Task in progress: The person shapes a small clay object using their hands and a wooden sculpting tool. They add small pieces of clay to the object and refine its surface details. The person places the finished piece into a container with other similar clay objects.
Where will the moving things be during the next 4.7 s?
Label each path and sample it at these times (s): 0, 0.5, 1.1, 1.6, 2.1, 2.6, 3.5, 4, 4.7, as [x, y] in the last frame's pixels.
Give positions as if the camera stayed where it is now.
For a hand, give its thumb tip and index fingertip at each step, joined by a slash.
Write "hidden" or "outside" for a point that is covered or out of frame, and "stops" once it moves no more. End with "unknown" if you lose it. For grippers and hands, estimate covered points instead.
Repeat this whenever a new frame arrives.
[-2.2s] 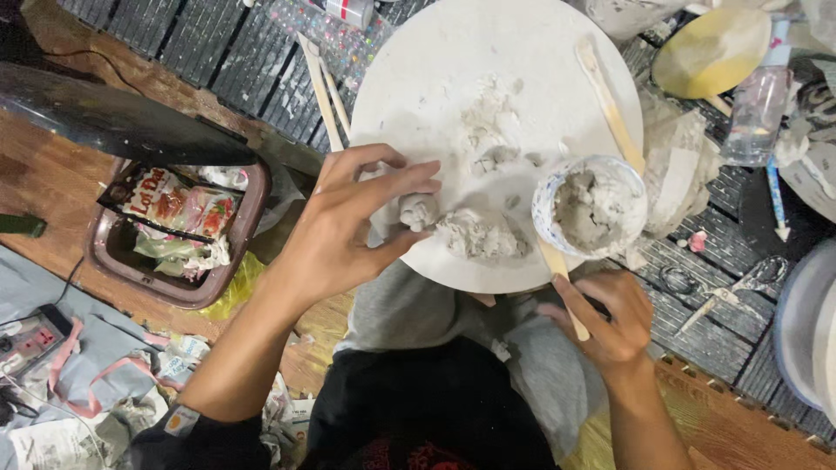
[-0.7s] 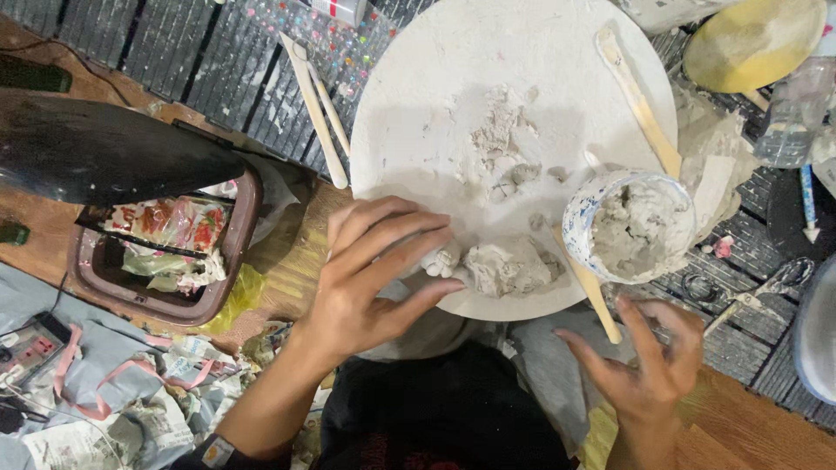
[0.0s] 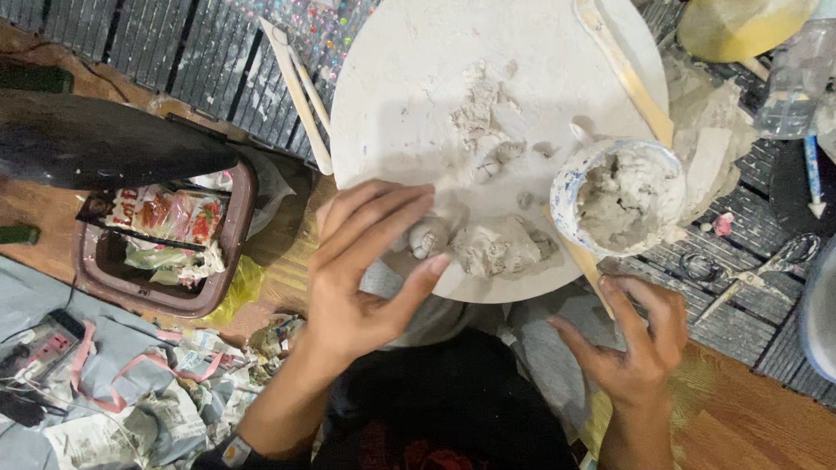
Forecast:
grey clay figurine with small lobes: [428, 238] [431, 280] stops
left hand: [437, 255]/[429, 210] [461, 336]/[464, 323] outside outside outside outside outside outside outside
right hand: [553, 324]/[603, 291] [530, 340]/[541, 307] outside outside outside outside outside outside outside

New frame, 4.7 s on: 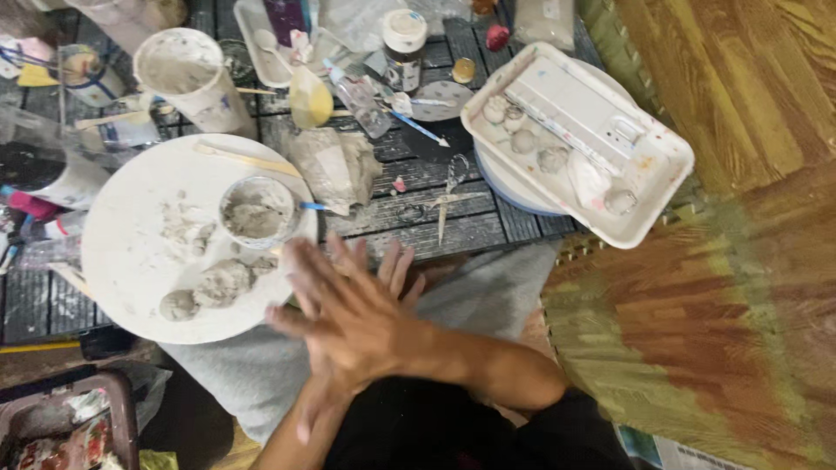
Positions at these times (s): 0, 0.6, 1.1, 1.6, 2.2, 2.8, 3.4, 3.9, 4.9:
grey clay figurine with metal loop: [620, 201] [620, 201] [620, 201] [620, 201] [621, 199] [649, 254] [586, 345] [571, 399] [563, 397]
tiny piece of grey clay: hidden hidden hidden hidden [388, 318] [380, 355] stops
left hand: [234, 373]/[265, 242] [290, 286]/[350, 236] [248, 354]/[281, 254] [272, 355]/[315, 265] [384, 318]/[382, 348] [377, 344]/[374, 339] [359, 346]/[360, 340] [363, 357]/[360, 349] [366, 354]/[364, 350]
right hand: [337, 417]/[304, 318] [275, 465]/[227, 315] [303, 446]/[286, 324] [296, 412]/[277, 293] [612, 210]/[641, 180] [685, 277]/[655, 204] [623, 383]/[566, 280] [612, 441]/[570, 321] [604, 435]/[572, 325]

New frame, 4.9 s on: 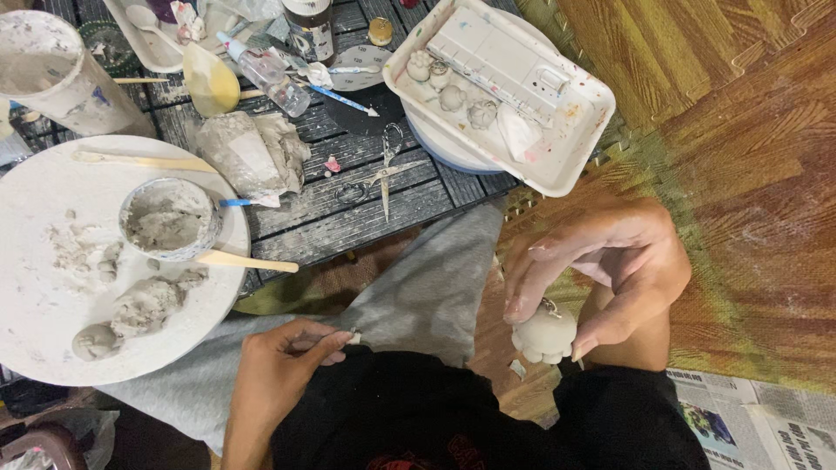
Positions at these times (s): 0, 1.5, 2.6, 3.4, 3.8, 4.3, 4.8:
grey clay figurine with metal loop: [545, 332] [518, 302] [560, 363] [577, 286] [591, 199] [550, 149] [549, 140]
left hand: [342, 336]/[339, 332] [336, 337]/[334, 331] [334, 337]/[335, 323] [336, 336]/[336, 322] [336, 333]/[338, 322] [320, 329]/[323, 306] [322, 339]/[318, 308]
right hand: [594, 353]/[550, 251] [546, 332]/[525, 225] [624, 354]/[621, 319] [627, 297]/[592, 227] [628, 205]/[590, 168] [544, 165]/[553, 124] [451, 230]/[459, 208]

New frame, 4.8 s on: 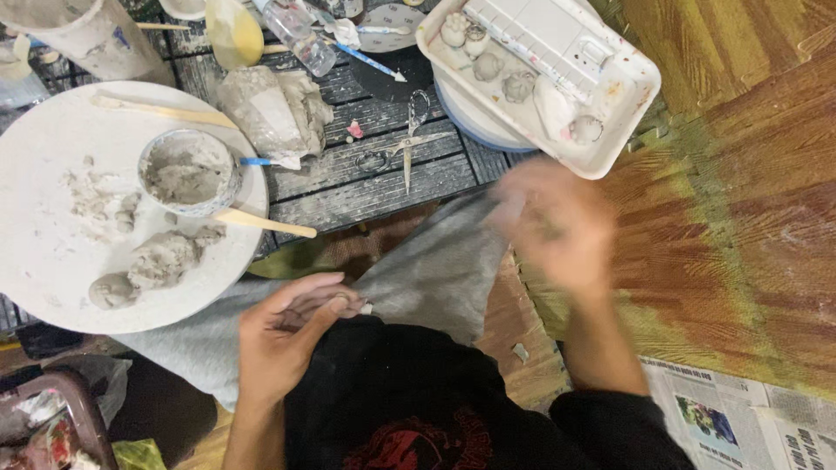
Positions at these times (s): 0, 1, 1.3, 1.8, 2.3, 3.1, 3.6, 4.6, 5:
tiny piece of grey clay: [364, 308] [314, 312] [305, 314] [281, 319] [228, 310] [235, 327] [224, 340] [224, 354] [255, 332]
left hand: [340, 307]/[338, 275] [313, 317]/[323, 298] [303, 316]/[318, 301] [248, 319]/[285, 300] [142, 332]/[132, 311] [188, 362]/[157, 332] [208, 365]/[189, 340] [218, 382]/[204, 356] [142, 336]/[77, 298]
right hand: [484, 204]/[495, 181] [314, 330]/[302, 302] [309, 334]/[285, 310] [274, 344]/[272, 310] [237, 312]/[223, 294] [243, 336]/[229, 314] [251, 342]/[240, 331] [253, 357]/[236, 346] [256, 334]/[253, 334]

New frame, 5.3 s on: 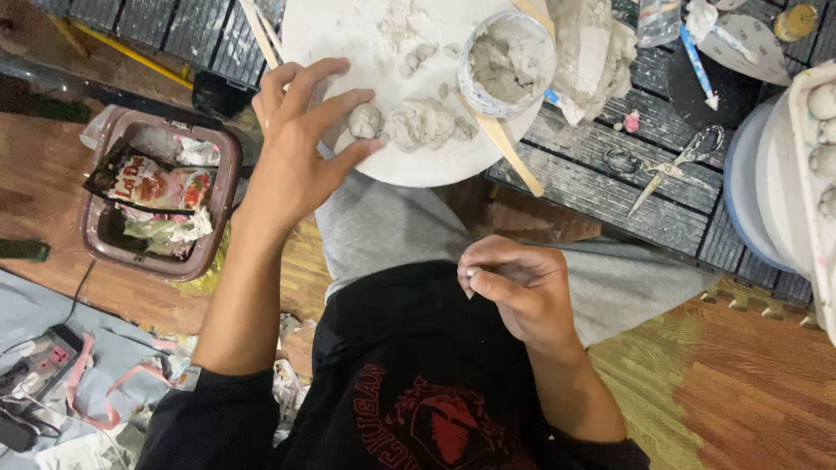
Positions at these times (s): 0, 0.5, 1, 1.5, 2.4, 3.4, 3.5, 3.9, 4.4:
grey clay figurine with small lobes: [366, 121] [405, 226] [450, 276] [459, 280] [461, 285] [468, 284] [467, 282] [475, 276] [482, 295]
tiny piece of grey clay: [470, 272] [485, 274] [479, 300] [469, 298] [470, 303] hidden hidden hidden hidden
left hand: [377, 157]/[367, 102] [397, 262]/[421, 193] [434, 286]/[470, 252] [444, 300]/[480, 250] [452, 303]/[482, 258] [472, 308]/[499, 270] [473, 303]/[501, 265] [457, 293]/[487, 236] [474, 311]/[495, 260]
right hand: [478, 278]/[471, 265] [488, 273]/[479, 268] [477, 315]/[493, 289] [457, 319]/[476, 289] [460, 316]/[481, 301] [456, 340]/[480, 315] [451, 345]/[477, 308] [466, 351]/[499, 301] [504, 337]/[524, 319]

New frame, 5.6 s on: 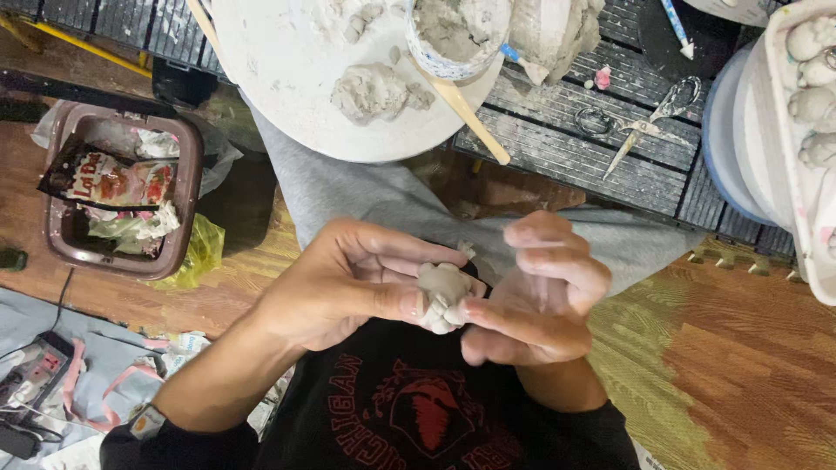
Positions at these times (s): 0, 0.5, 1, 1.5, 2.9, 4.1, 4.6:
grey clay figurine with small lobes: [443, 296] [448, 290] [449, 261] [450, 280] [463, 298] [462, 306] [482, 322]
left hand: [421, 304]/[455, 253] [424, 274]/[469, 257] [417, 234]/[469, 244] [417, 259]/[473, 266] [442, 325]/[468, 252] [457, 347]/[468, 279] [467, 363]/[489, 269]
right hand: [454, 357]/[470, 316] [457, 387]/[470, 315] [460, 371]/[480, 234] [496, 281]/[480, 251] [493, 345]/[496, 303] [481, 378]/[486, 334] [483, 377]/[503, 352]

